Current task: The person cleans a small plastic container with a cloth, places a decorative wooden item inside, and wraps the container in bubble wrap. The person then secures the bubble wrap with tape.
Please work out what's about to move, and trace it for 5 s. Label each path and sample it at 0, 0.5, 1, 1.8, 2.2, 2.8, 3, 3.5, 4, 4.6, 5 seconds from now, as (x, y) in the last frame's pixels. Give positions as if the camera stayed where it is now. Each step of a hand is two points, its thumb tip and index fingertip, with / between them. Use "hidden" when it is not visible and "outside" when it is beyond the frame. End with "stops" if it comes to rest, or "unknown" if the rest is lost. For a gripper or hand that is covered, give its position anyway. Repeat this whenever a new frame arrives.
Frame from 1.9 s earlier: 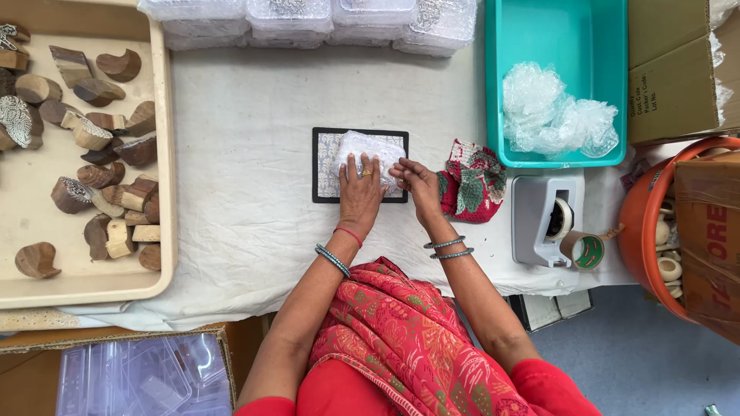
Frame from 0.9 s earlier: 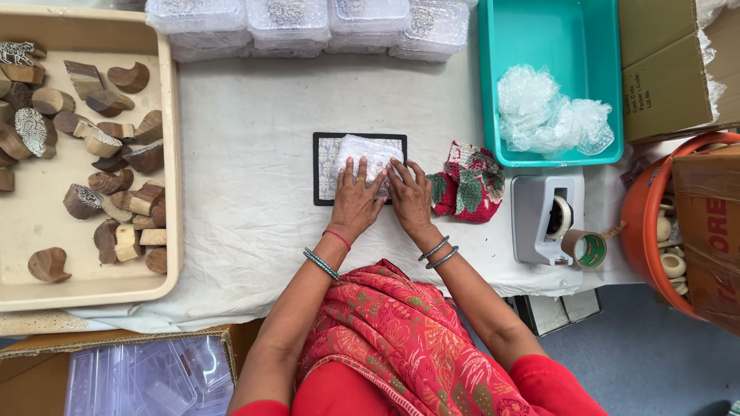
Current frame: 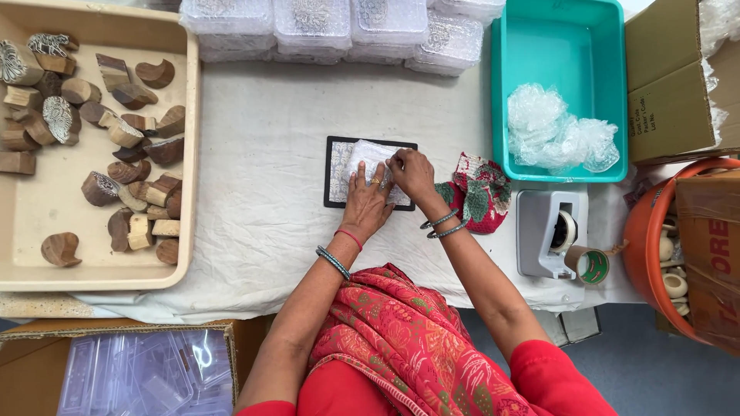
strip of clear tape: hidden hidden hidden hidden hidden hidden hidden (564, 271) (558, 275) (459, 198) (393, 167)
right hand: (388, 161)/(395, 163) (391, 170)/(400, 175) (421, 189)/(419, 175) (531, 225)/(532, 218) (566, 255)/(563, 257) (565, 259)/(563, 261) (572, 262)/(568, 264) (566, 281)/(563, 285) (558, 277)/(557, 277) (466, 201)/(471, 203) (393, 167)/(398, 166)

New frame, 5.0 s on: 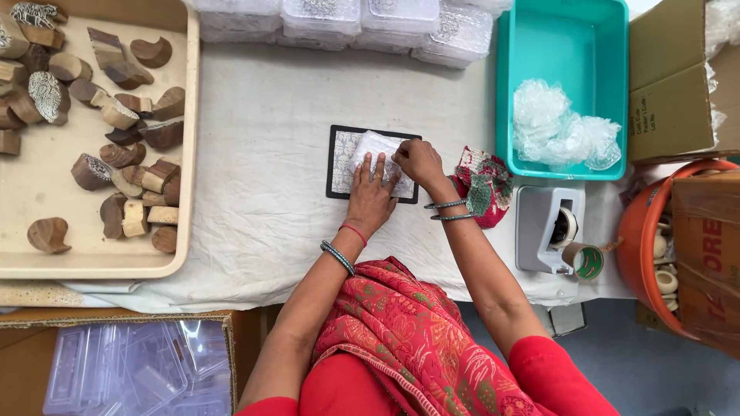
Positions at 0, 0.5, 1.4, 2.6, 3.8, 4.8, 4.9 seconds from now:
bubble-wrapped plastic container: (382, 163) (382, 161) (381, 158) (381, 151) (375, 162) (369, 180) (374, 182)
left hand: (395, 199)/(398, 173) (394, 201)/(398, 170) (394, 198)/(398, 170) (335, 133)/(349, 135) (351, 158)/(346, 136) (351, 167)/(352, 167) (357, 168)/(356, 167)
right hand: (394, 157)/(398, 157) (392, 158)/(403, 153) (397, 166)/(414, 159) (410, 169)/(419, 153) (392, 171)/(401, 139) (397, 182)/(395, 183) (400, 185)/(399, 186)

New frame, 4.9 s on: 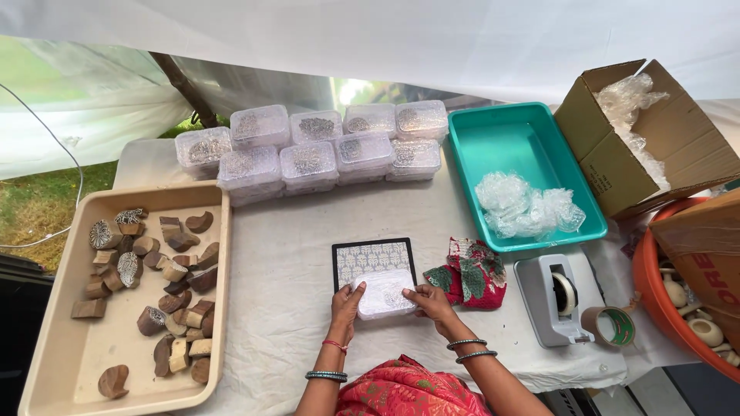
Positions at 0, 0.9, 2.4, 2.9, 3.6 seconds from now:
bubble-wrapped plastic container: (385, 294) (424, 157) (423, 144) (422, 148) (419, 159)
red floral cloth: (469, 275) (469, 275) (469, 275) (469, 275) (485, 272)
left hand: (364, 283)/(366, 283) (344, 307)/(354, 315) (343, 306)/(353, 316) (343, 306)/(353, 315) (352, 313)/(360, 317)
right hand: (405, 291)/(407, 294) (443, 158)/(449, 163) (405, 170)/(401, 150) (412, 171)/(402, 148) (473, 293)/(480, 274)

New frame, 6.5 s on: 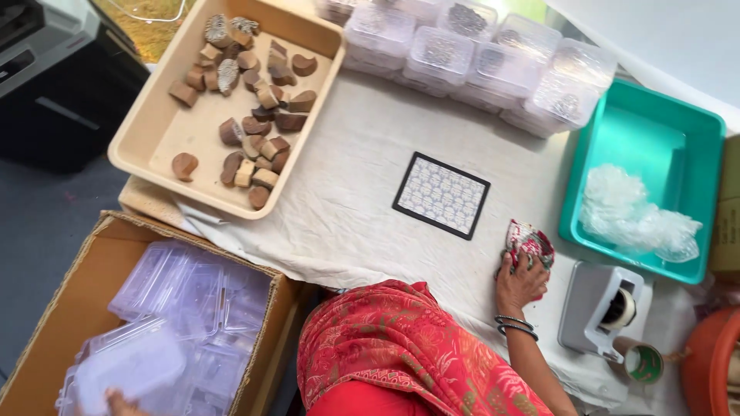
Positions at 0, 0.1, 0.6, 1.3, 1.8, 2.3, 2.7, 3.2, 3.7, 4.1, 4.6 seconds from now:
red floral cloth: (528, 246) (531, 246) (518, 243) (431, 176) (492, 206) (496, 185) (450, 181) (445, 173) (438, 188) (478, 218) (518, 189)
clear hinged plastic container: (129, 367) (214, 276) (426, 187) (439, 192) (442, 189) (443, 194) (448, 193) (453, 194) (434, 197) (445, 184) (438, 173)
left hand: (136, 357)/(110, 361) (200, 293)/(178, 289) (405, 199)/(391, 183) (409, 203)/(418, 164) (421, 206)/(425, 165) (422, 175)/(429, 185) (424, 171)/(438, 177) (428, 162)/(445, 168) (429, 156)/(443, 163) (425, 141)/(441, 143) (422, 162)/(434, 174)
right hand: (505, 255)/(522, 251) (508, 256)/(522, 252) (506, 265)/(516, 253) (418, 194)/(422, 182) (489, 214)/(498, 209) (495, 200)/(504, 186) (434, 197)/(442, 181) (433, 197)/(438, 179) (441, 208)/(441, 196) (470, 209)/(477, 207) (505, 196)/(515, 187)

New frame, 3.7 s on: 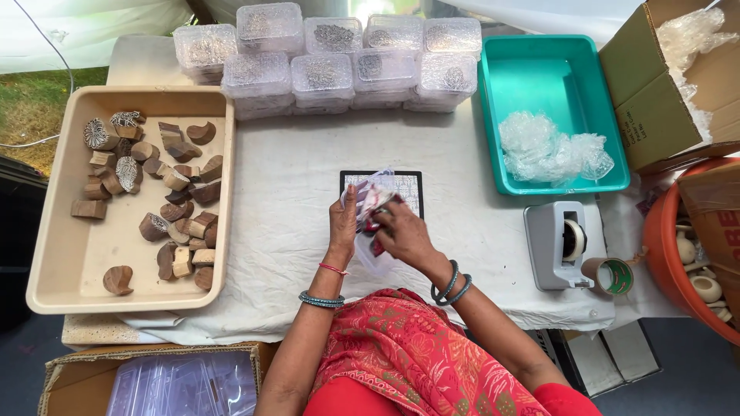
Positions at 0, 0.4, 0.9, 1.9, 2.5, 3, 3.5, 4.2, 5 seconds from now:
red floral cloth: (376, 210) (425, 220) (446, 182) (394, 205) (379, 232) (388, 213) (409, 241) (429, 188) (434, 199)
clear hinged plastic container: (375, 222) (378, 208) (370, 196) (386, 184) (389, 188) (385, 189) (334, 173) (368, 188) (384, 195)
left hand: (352, 188)/(370, 186) (340, 179)/(359, 170) (350, 194)/(368, 197) (370, 187)/(374, 193) (367, 179)/(373, 193) (372, 183)/(371, 197) (308, 176)/(333, 175) (341, 187)/(365, 191) (359, 185)/(349, 160)
right hand: (385, 229)/(381, 218) (413, 216)/(419, 211) (436, 195)/(442, 181) (388, 219)/(391, 204) (382, 237)/(376, 236) (389, 234)/(388, 212) (415, 242)/(405, 219) (435, 180)/(424, 173) (436, 189)/(421, 182)

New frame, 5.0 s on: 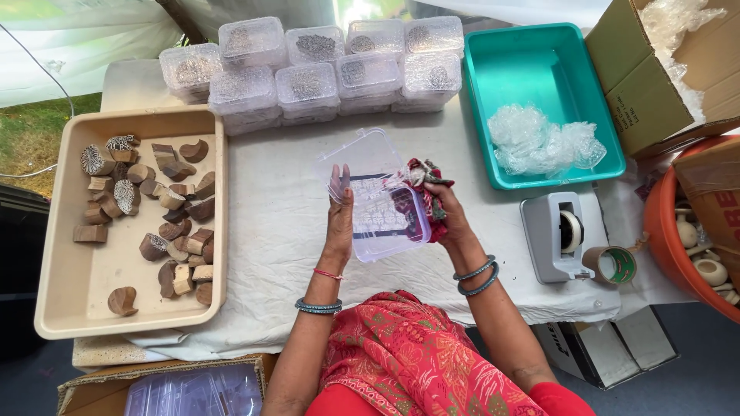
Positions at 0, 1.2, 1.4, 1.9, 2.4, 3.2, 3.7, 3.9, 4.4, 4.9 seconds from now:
red floral cloth: (425, 196) (386, 227) (416, 194) (401, 211) (383, 192) (371, 198) (420, 208) (415, 215) (406, 199) (382, 215)
clear hinged plastic container: (375, 196) (352, 185) (363, 180) (374, 191) (368, 206) (370, 203) (375, 220) (370, 218) (373, 215) (385, 200)
left hand: (348, 189)/(338, 164) (353, 202)/(367, 198) (364, 202)/(373, 196) (360, 202)/(362, 194) (371, 205)/(354, 184) (379, 217)/(361, 184) (351, 211)/(340, 195) (348, 211)/(345, 206) (349, 213)/(347, 206) (365, 207)/(370, 196)
right hand: (426, 186)/(411, 181) (404, 241)/(394, 229) (407, 215)/(415, 189) (405, 201)/(401, 198) (396, 214)/(393, 191) (391, 222)/(383, 201) (409, 200)/(403, 193) (411, 211)/(408, 203) (421, 217)/(414, 197) (386, 234)/(380, 221)

